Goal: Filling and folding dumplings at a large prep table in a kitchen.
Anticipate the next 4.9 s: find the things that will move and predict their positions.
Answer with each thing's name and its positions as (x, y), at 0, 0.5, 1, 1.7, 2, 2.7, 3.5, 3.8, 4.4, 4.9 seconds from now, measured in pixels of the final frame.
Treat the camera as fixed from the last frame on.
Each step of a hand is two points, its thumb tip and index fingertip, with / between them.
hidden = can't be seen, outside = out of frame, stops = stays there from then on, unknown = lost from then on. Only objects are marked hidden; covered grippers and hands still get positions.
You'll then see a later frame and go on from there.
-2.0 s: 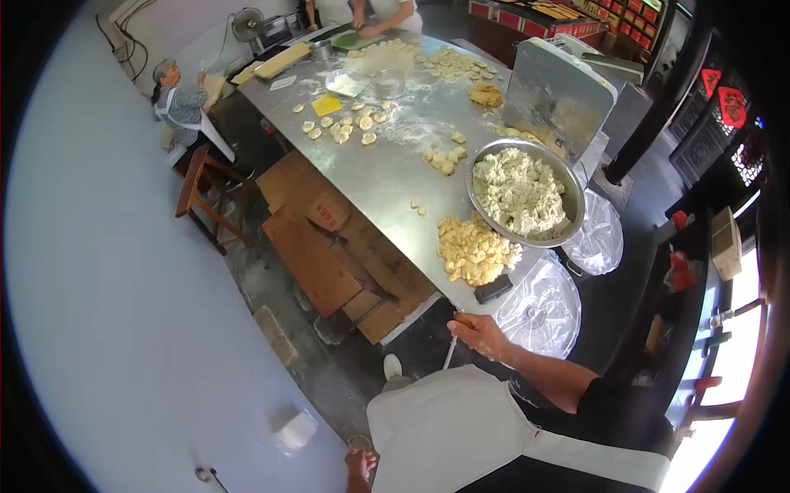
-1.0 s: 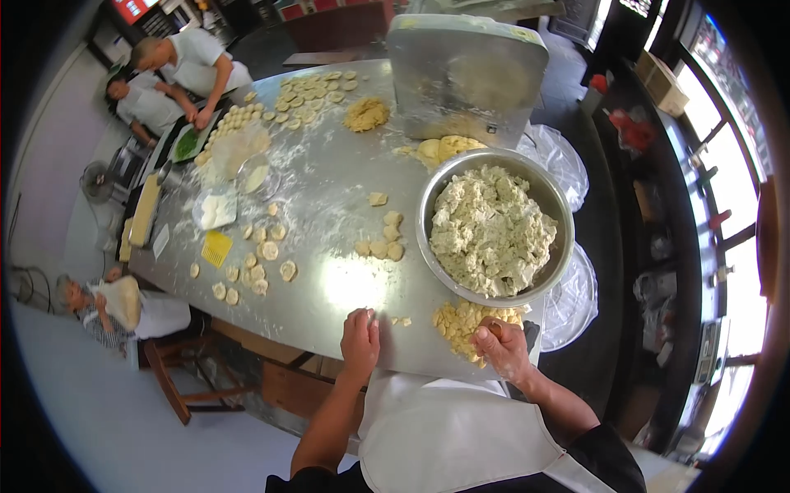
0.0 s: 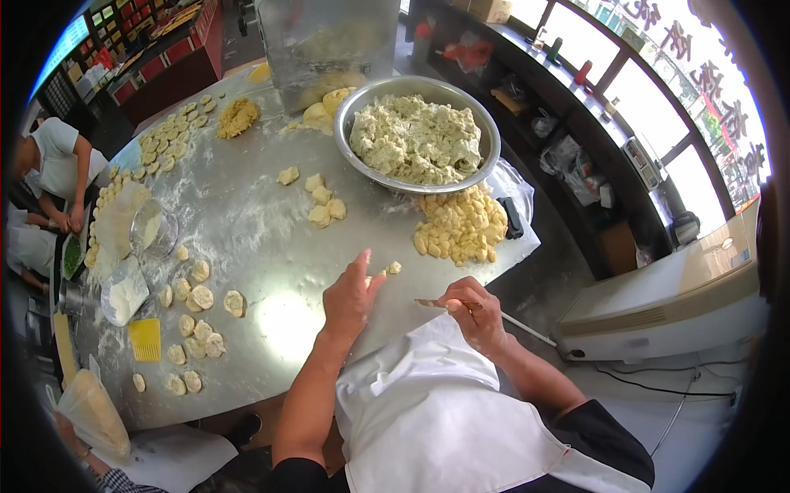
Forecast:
wooden filling spatula: (442, 303) (421, 296) (419, 294) (414, 299) (400, 298) (420, 304) (452, 179) (435, 182) (429, 181) (443, 184)
dough piece: (310, 280) (322, 309) (327, 294) hidden hidden hidden hidden (316, 319) (303, 315) (369, 285)
left hand: (376, 275)/(361, 267) (310, 282)/(321, 296) (325, 296)/(312, 286) (330, 304)/(321, 278) (341, 305)/(334, 280) (336, 302)/(310, 281) (354, 316)/(327, 284) (305, 303)/(292, 284) (296, 311)/(282, 298) (357, 279)/(359, 267)
right hand: (443, 304)/(445, 301) (421, 298)/(420, 294) (421, 305)/(422, 297) (420, 312)/(419, 303) (411, 315)/(409, 305) (426, 315)/(424, 308) (443, 179)/(439, 170) (425, 182)/(421, 174) (421, 171)/(417, 171) (461, 174)/(444, 175)

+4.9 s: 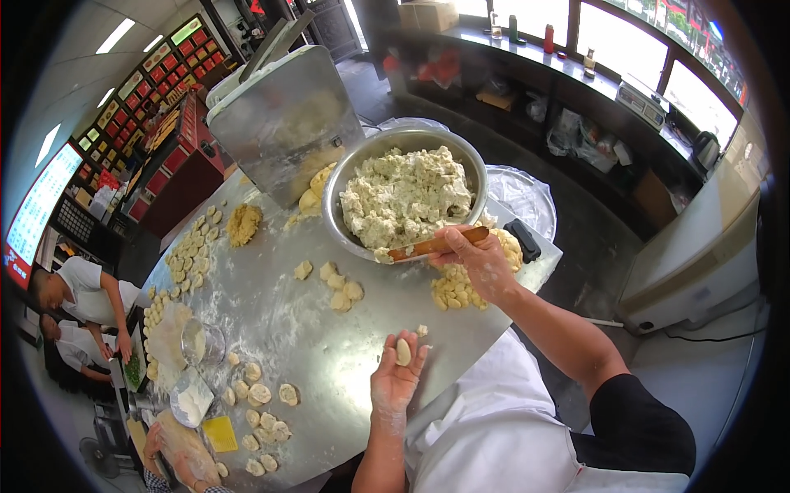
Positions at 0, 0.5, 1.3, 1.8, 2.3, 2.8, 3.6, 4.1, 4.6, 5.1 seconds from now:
wooden filling spatula: (437, 245) (430, 230) (422, 356) (454, 340) (460, 334) (462, 332) (468, 325) (476, 327) (479, 253) (458, 227)
dough piece: (402, 352) (393, 375) (358, 343) (310, 398) hidden hidden hidden hidden hidden hidden
dough piece: (339, 302) (339, 302) (339, 302) (339, 302) (339, 302) (373, 374) hidden hidden hidden (375, 370)
left hand: (390, 351)/(390, 339) (379, 370)/(374, 354) (336, 342)/(349, 326) (310, 395)/(297, 381) (340, 328)/(320, 312) (387, 369)/(374, 365) (369, 351)/(351, 335) (396, 363)/(377, 348) (399, 360)/(374, 340) (380, 367)/(357, 354)
right hand: (449, 230)/(436, 234) (429, 217)/(422, 227) (440, 377)/(430, 364) (469, 338)/(461, 340) (474, 332)/(465, 332) (478, 330)/(470, 329) (489, 313)/(480, 322) (497, 317)/(487, 321) (499, 255)/(485, 250) (467, 213)/(467, 216)

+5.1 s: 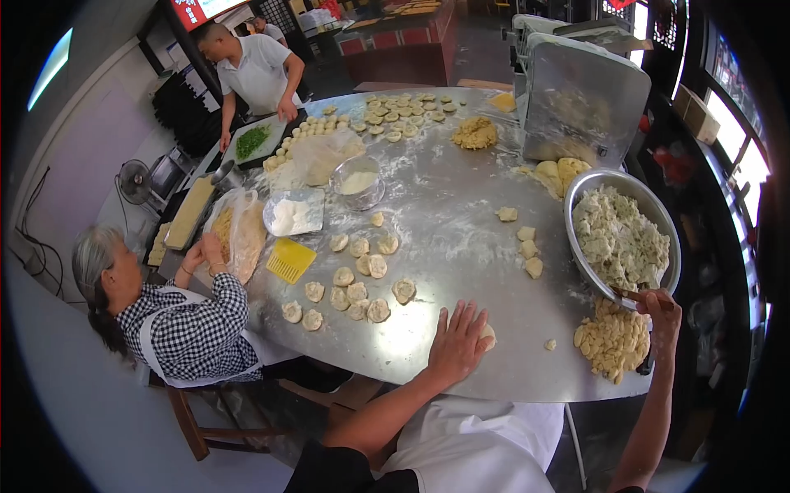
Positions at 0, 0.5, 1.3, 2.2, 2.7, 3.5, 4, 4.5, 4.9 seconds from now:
wooden filling spatula: (633, 297) (640, 295) (641, 295) (636, 293) (611, 296) (637, 301) (623, 285) (589, 318) (591, 312)
dough piece: (486, 336) (482, 335) hidden hidden (468, 347) (536, 322) (522, 324) (554, 315) (509, 307)
right hand: (648, 294)/(643, 297) (652, 289)/(643, 293) (656, 289)/(645, 294) (658, 292)/(647, 296) (641, 299)/(629, 294) (650, 302)/(640, 295) (628, 280)/(622, 279) (590, 337)/(595, 323) (587, 322)/(590, 316)

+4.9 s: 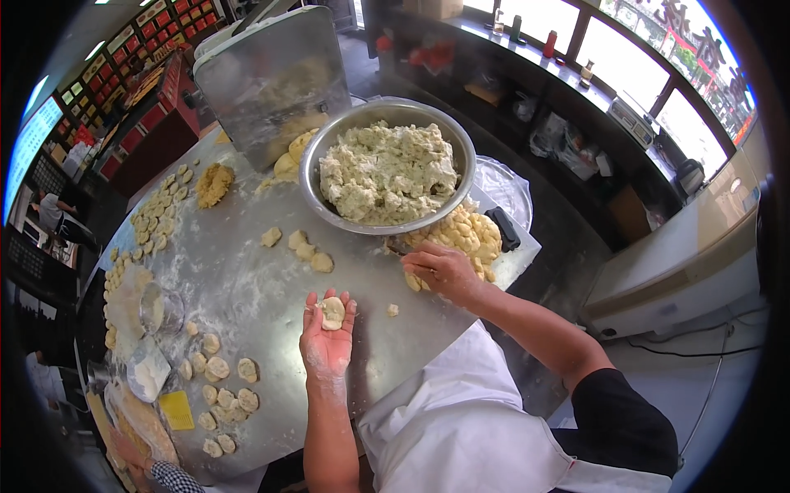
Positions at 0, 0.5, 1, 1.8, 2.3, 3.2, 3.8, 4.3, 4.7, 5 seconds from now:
wooden filling spatula: (407, 255) (402, 271) (393, 297) (383, 306) (390, 287) (431, 321) (420, 327) (430, 323) stops
dough piece: (331, 313) (334, 323) (332, 328) (326, 333) (304, 341) (265, 354) hidden hidden hidden hidden
left hand: (310, 306)/(316, 294) (305, 319)/(319, 304) (301, 327)/(315, 312) (303, 328)/(314, 314) (357, 303)/(341, 280) (256, 349)/(258, 334) (310, 256)/(301, 244) (337, 346)/(328, 343) (375, 331)/(357, 310) (348, 350)/(331, 329)
right hand: (411, 266)/(409, 259) (418, 261)/(406, 262) (400, 303)/(393, 295) (394, 307)/(385, 304) (394, 288)/(389, 283) (451, 310)/(439, 313) (437, 323)/(427, 324) (448, 316)/(437, 319) (451, 310)/(439, 315) (455, 311)/(444, 316)

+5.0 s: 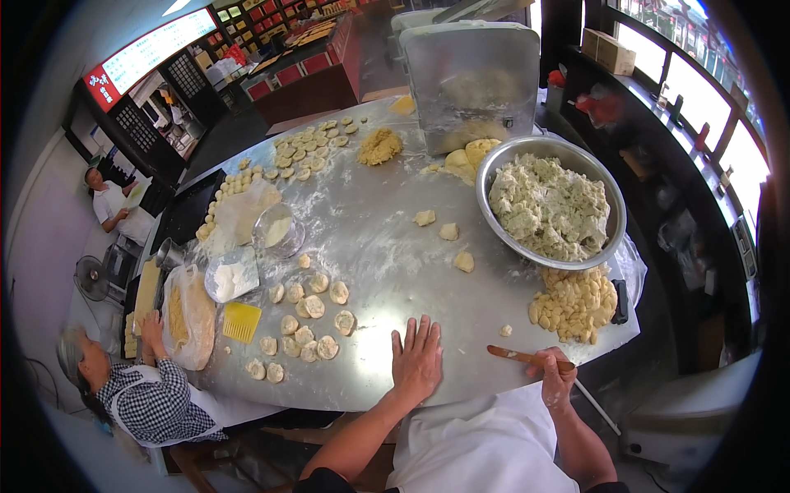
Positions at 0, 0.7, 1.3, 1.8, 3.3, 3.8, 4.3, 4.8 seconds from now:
wooden filling spatula: (530, 357) (531, 357) (581, 261) (570, 246) (531, 352) stops
dough piece: hidden hidden hidden (422, 344) (387, 301) hidden hidden hidden
dough piece: (449, 230) (449, 230) (449, 230) (449, 230) (449, 230) (449, 230) (442, 252) hidden
left hand: (443, 346)/(438, 321) (451, 340)/(442, 315) (441, 352)/(438, 328) (416, 339)/(409, 336) (380, 291)/(383, 286) (341, 244)/(338, 233) (436, 256)/(439, 249) (440, 297)/(433, 279)
right hand: (552, 355)/(539, 354) (556, 356)/(542, 356) (588, 264)/(579, 258) (579, 236)/(567, 240) (545, 356)/(535, 351) (536, 359)/(528, 356) (539, 362)/(530, 355) (545, 359)/(534, 354)

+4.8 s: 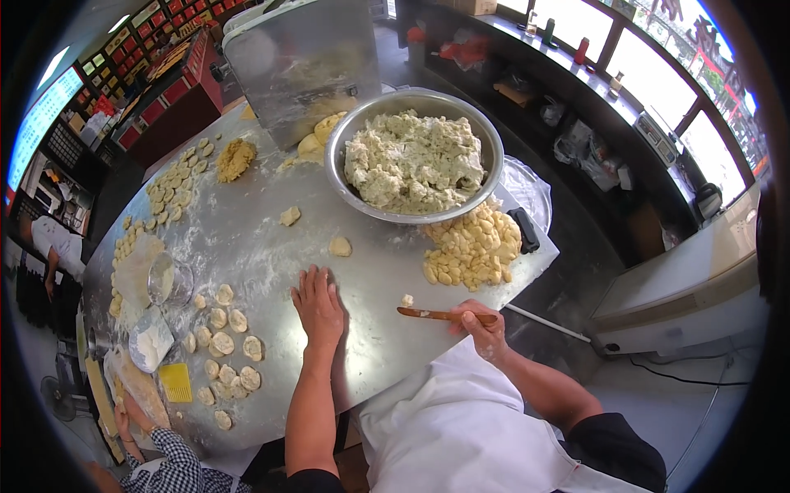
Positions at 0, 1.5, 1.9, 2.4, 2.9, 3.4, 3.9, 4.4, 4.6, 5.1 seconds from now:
wooden filling spatula: (446, 316) (461, 190) (469, 190) (425, 263) (445, 296) (444, 300) (444, 299) (453, 293) (490, 249) (468, 205)
dough piece: hidden (333, 325) (370, 309) (383, 283) (343, 305) (224, 297) hidden hidden hidden hidden
dough piece: (339, 246) (339, 246) (339, 246) (339, 246) (339, 246) (339, 246) (349, 254) (345, 287) (344, 301) (340, 336)
left hand: (337, 289)/(324, 274) (338, 320)/(325, 306) (363, 297)/(364, 282) (354, 268)/(375, 258) (335, 293)/(337, 281) (256, 306)/(244, 287) (354, 261)/(349, 245) (351, 303)/(345, 288) (340, 316)/(332, 297) (343, 330)/(331, 309)
right hand: (464, 315)/(451, 314) (473, 179)/(461, 181) (469, 181)/(462, 185) (445, 282)/(437, 267) (466, 307)/(456, 298) (466, 309)/(457, 301) (462, 308)/(455, 300) (470, 296)/(458, 290) (505, 263)/(493, 251) (474, 207)/(467, 203)

